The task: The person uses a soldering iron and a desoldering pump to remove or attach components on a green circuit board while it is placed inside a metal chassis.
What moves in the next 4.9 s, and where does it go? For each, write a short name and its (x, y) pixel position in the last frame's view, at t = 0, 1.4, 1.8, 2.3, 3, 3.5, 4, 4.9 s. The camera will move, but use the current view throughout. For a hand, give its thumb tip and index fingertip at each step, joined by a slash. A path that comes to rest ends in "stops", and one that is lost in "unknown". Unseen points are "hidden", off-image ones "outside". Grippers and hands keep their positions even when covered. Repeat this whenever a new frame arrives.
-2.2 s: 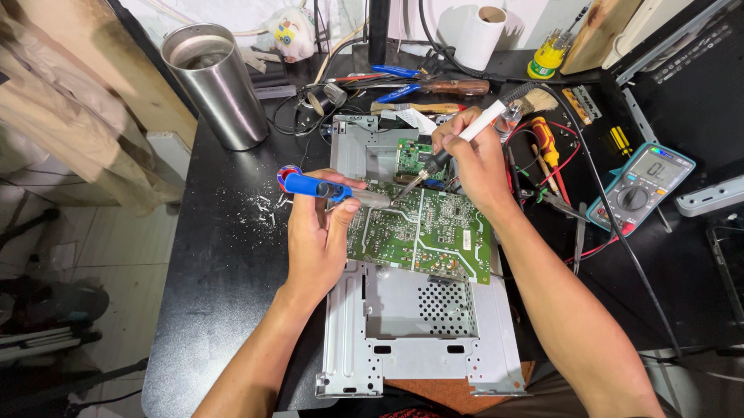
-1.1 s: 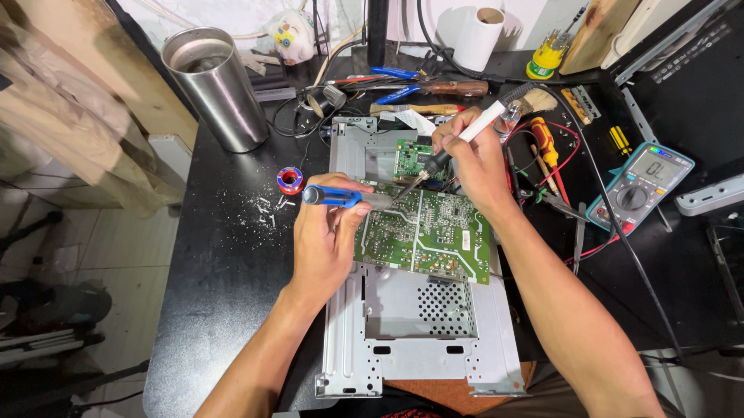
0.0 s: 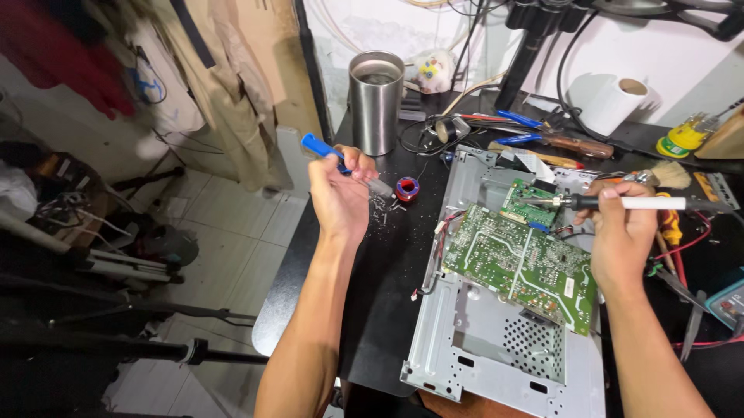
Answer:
blue and silver desoldering pump: (348, 167) (451, 199) (454, 201) (456, 203) (467, 216) (479, 229) (489, 235) (347, 165)
white-handled soldering iron: (616, 202) (593, 201) (589, 201) (588, 200) (588, 201) (589, 202) (591, 202) (615, 206)
left hand: (328, 154)/(345, 167) (460, 205)/(455, 187) (463, 207)/(458, 190) (464, 209)/(458, 192) (480, 227)/(470, 206) (492, 243)/(486, 221) (502, 245)/(494, 225) (293, 150)/(349, 172)
right hand: (607, 191)/(612, 194) (582, 191)/(583, 196) (575, 191)/(578, 197) (575, 192)/(578, 195) (575, 194)/(579, 194) (574, 195)/(579, 195) (577, 194)/(582, 195) (603, 205)/(606, 198)

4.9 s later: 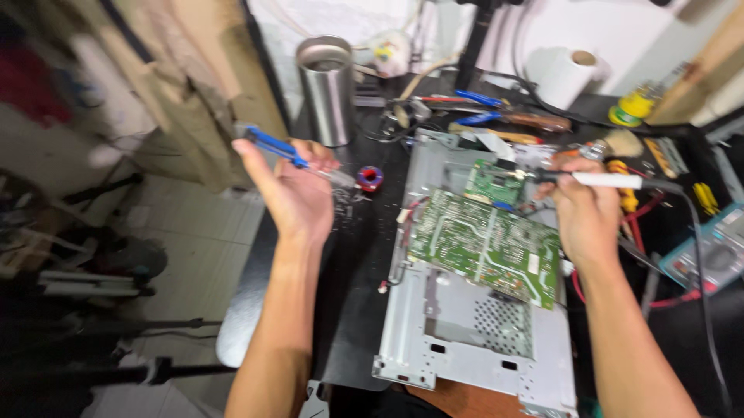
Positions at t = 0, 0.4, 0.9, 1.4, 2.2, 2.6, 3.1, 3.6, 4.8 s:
blue and silver desoldering pump: (299, 160) (295, 164) (320, 121) (320, 121) (408, 160) (418, 174) (414, 175) (417, 177) (444, 208)
white-handled soldering iron: (578, 178) (567, 178) (576, 181) (584, 179) (581, 180) (566, 178) (551, 169) stops
left hand: (236, 149)/(302, 167) (279, 146)/(296, 152) (297, 110)/(328, 120) (304, 114)/(323, 104) (413, 166)/(409, 147) (423, 179)/(417, 161) (421, 178)/(414, 162) (425, 182)/(418, 166) (457, 219)/(449, 199)
right hand: (566, 177)/(568, 170) (565, 177)/(573, 168) (575, 179)/(597, 168) (579, 172)/(603, 162) (581, 176)/(618, 149) (566, 176)/(599, 144) (552, 167)/(590, 132) (548, 167)/(582, 131) (552, 165)/(585, 128)

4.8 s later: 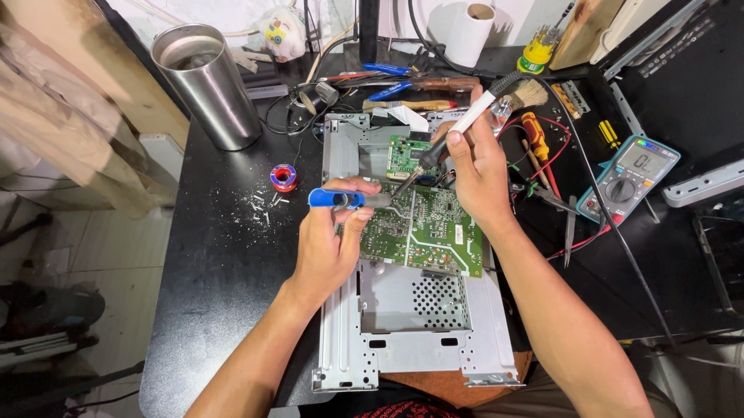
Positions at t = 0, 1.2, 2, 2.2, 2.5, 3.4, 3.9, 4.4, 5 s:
blue and silver desoldering pump: (351, 200) (357, 204) (155, 167) (160, 167) (164, 167) (278, 161) (316, 172) (325, 177) (339, 187)
white-handled soldering iron: (455, 131) (455, 131) (473, 131) (471, 132) (475, 131) (473, 138) (464, 140) stops
left hand: (368, 208)/(355, 189) (368, 210)/(359, 191) (70, 172)/(162, 165) (90, 157)/(167, 166) (145, 153)/(173, 160) (277, 165)/(280, 139) (322, 179)/(315, 156) (338, 186)/(325, 164) (351, 197)/(339, 175)
right hand: (452, 131)/(477, 86) (452, 132)/(478, 87) (474, 130)/(493, 90) (473, 130)/(494, 91) (474, 128)/(498, 90) (472, 137)/(495, 96) (462, 141)/(490, 99) (461, 143)/(486, 99) (461, 143)/(482, 101)

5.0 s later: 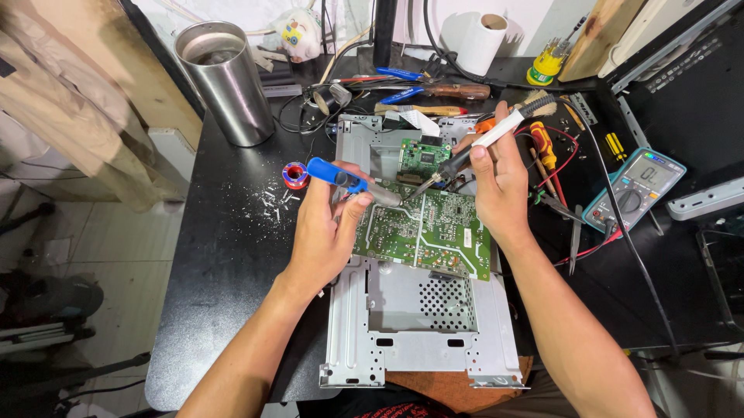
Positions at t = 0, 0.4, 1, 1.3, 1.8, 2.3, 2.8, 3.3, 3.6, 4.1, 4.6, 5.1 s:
blue and silver desoldering pump: (356, 183) (363, 191) (368, 196) (371, 194) (249, 145) (179, 160) (178, 162) (276, 154) (328, 167) (345, 176) (361, 194) (376, 206)
left hand: (367, 194)/(356, 172) (374, 203)/(364, 179) (381, 205)/(372, 184) (381, 203)/(373, 184) (249, 151)/(237, 112) (125, 140)/(182, 155) (155, 147)/(183, 154) (273, 157)/(275, 136) (331, 172)/(330, 151) (354, 185)/(349, 165) (376, 205)/(369, 185) (390, 219)/(381, 197)

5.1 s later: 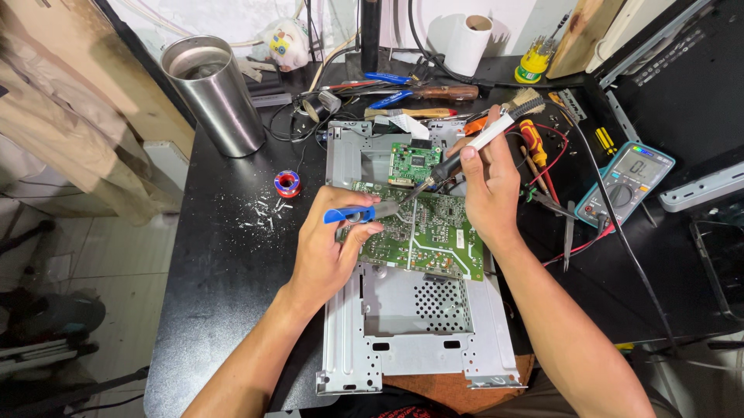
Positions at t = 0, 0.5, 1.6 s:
blue and silver desoldering pump: (364, 212) (368, 216) (169, 175)
left hand: (379, 225)/(368, 204) (383, 226)/(373, 205) (73, 171)/(173, 170)

